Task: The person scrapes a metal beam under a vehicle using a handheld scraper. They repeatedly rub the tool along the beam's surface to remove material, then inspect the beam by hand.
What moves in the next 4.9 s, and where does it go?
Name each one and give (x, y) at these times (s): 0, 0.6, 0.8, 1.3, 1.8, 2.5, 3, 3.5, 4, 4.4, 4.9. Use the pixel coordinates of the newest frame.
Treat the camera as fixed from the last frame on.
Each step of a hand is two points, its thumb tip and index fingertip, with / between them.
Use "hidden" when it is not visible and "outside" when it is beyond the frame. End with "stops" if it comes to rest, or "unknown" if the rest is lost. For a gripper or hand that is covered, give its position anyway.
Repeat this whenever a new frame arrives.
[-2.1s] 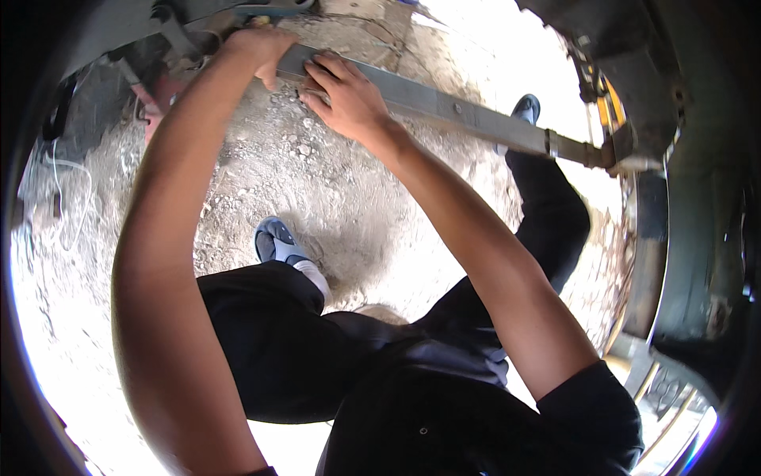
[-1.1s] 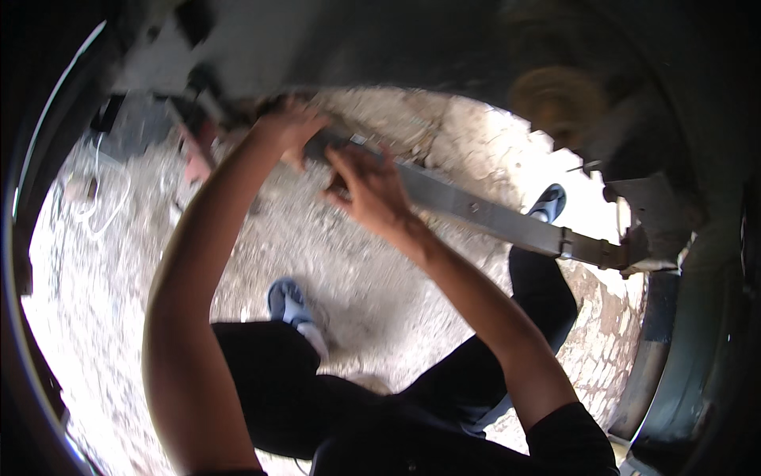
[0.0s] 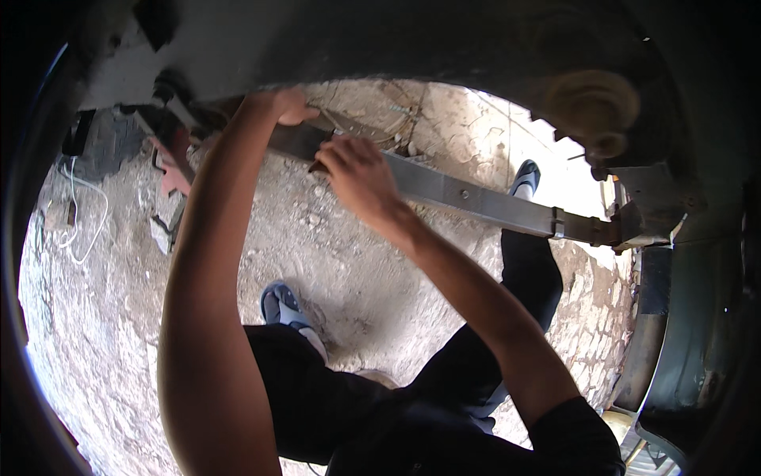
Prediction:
dark brown sandpaper piece: (322, 163) (313, 167) (322, 163) (332, 160) (320, 166) (333, 166) (342, 167) (342, 178) (339, 179) (340, 181) (347, 171)
right hand: (326, 172)/(322, 155) (318, 178)/(314, 152) (316, 175)/(317, 145) (317, 178)/(325, 152) (304, 195)/(319, 141) (289, 197)/(299, 137) (355, 178)/(341, 150) (313, 208)/(343, 146) (306, 200)/(346, 145) (311, 199)/(353, 144) (324, 191)/(357, 141)

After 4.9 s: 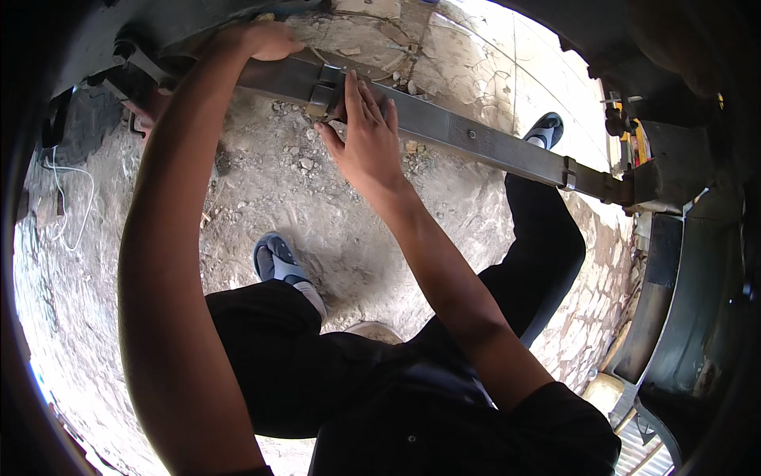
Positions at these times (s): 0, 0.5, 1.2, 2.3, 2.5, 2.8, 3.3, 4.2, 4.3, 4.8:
dark brown sandpaper piece: (344, 108) (429, 133) (530, 205) (594, 191) (578, 158) (569, 168) (580, 178) hidden hidden hidden
left hand: (297, 46)/(285, 43) (334, 78)/(337, 51) (399, 133)/(419, 88) (588, 179)/(588, 174) (569, 149)/(577, 145) (567, 187)/(575, 159) (564, 186)/(583, 163) (583, 175)/(592, 170) (580, 171)/(588, 168) (566, 171)/(565, 161)
right hand: (318, 132)/(354, 75) (423, 149)/(417, 123) (527, 198)/(535, 175) (582, 267)/(588, 245) (578, 250)/(582, 233) (524, 263)/(525, 246) (534, 269)/(537, 255) (537, 278)/(539, 265) (537, 279)/(540, 266) (560, 286)/(562, 270)

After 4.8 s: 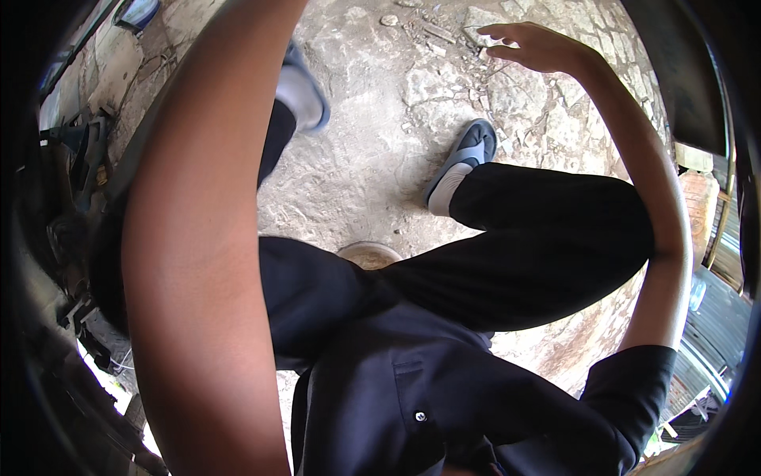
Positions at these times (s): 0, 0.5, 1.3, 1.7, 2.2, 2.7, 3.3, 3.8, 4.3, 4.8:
right hand: (486, 54)/(480, 32) (538, 74)/(530, 46) (583, 120)/(580, 91) (565, 118)/(556, 87) (559, 106)/(563, 82) (461, 33)/(456, 21) (371, 105)/(364, 97) (378, 122)/(371, 117) (388, 129)/(379, 126) (388, 138)/(379, 135)

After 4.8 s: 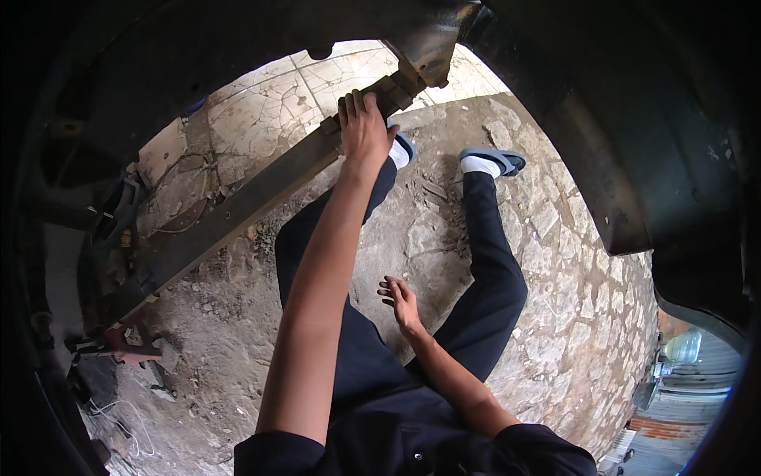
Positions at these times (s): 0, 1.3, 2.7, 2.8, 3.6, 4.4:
dark brown sandpaper piece: (361, 102) (358, 101) (381, 105) (379, 105) (370, 99) (366, 105)
left hand: (393, 127)/(370, 94) (394, 136)/(364, 88) (399, 116)/(391, 90) (398, 119)/(391, 93) (403, 109)/(377, 90) (418, 122)/(378, 92)
right hand: (392, 282)/(384, 278) (450, 246)/(446, 233) (418, 328)/(410, 300) (425, 326)/(412, 299) (436, 206)/(434, 185) (429, 219)/(426, 200)

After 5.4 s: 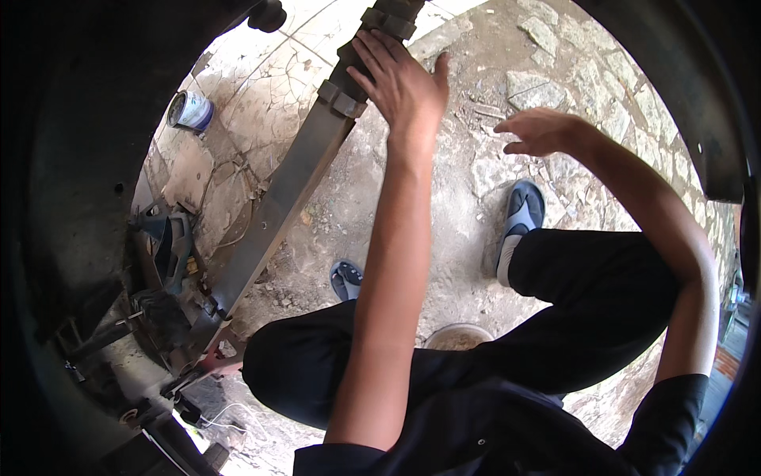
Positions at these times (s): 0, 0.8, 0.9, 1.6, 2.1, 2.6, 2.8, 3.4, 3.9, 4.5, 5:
dark brown sandpaper piece: (364, 55) (370, 58) (365, 53) (361, 47) (369, 51) (354, 52) (357, 48) (379, 46) (375, 44) (381, 51) (367, 49)
left hand: (439, 55)/(370, 33) (445, 57)/(377, 36) (442, 51)/(372, 31) (439, 37)/(367, 25) (427, 45)/(368, 32) (371, 47)/(361, 43) (383, 42)/(367, 31) (433, 58)/(382, 30) (404, 57)/(379, 30) (411, 50)/(382, 33) (408, 50)/(371, 31)
right hand: (506, 151)/(499, 128) (507, 167)/(502, 144) (509, 164)/(503, 142) (499, 164)/(492, 143) (510, 162)/(505, 140) (500, 163)/(494, 141) (501, 166)/(497, 145) (508, 168)/(502, 149) (506, 174)/(501, 156) (510, 171)/(505, 153) (508, 166)/(502, 147)

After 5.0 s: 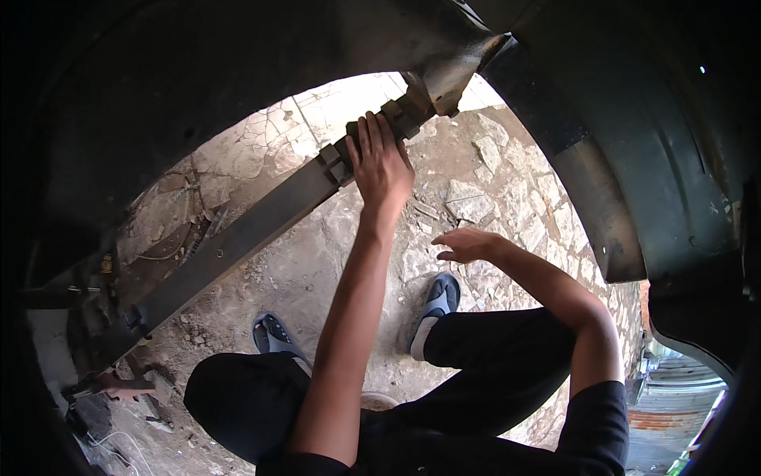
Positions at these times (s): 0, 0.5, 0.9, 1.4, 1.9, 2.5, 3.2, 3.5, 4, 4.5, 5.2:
dark brown sandpaper piece: (369, 131) (373, 128) (384, 136) (373, 150) (352, 149) (354, 155) (358, 150) (361, 153) (358, 147) (349, 141) (353, 141)
left hand: (399, 146)/(379, 118) (393, 136)/(381, 118) (379, 130)/(374, 125) (316, 171)/(299, 143) (260, 180)/(252, 157) (229, 182)/(219, 158) (276, 207)/(265, 173) (274, 228)/(271, 196) (296, 231)/(285, 165) (291, 232)/(275, 172) (295, 233)/(280, 189)
right hand: (437, 259)/(433, 243) (429, 241)/(422, 230) (392, 158)/(391, 123) (403, 163)/(386, 142) (360, 202)/(349, 150) (354, 195)/(340, 146) (357, 186)/(344, 146) (363, 192)/(346, 152) (353, 193)/(345, 143) (351, 197)/(339, 139) (360, 189)/(343, 137)

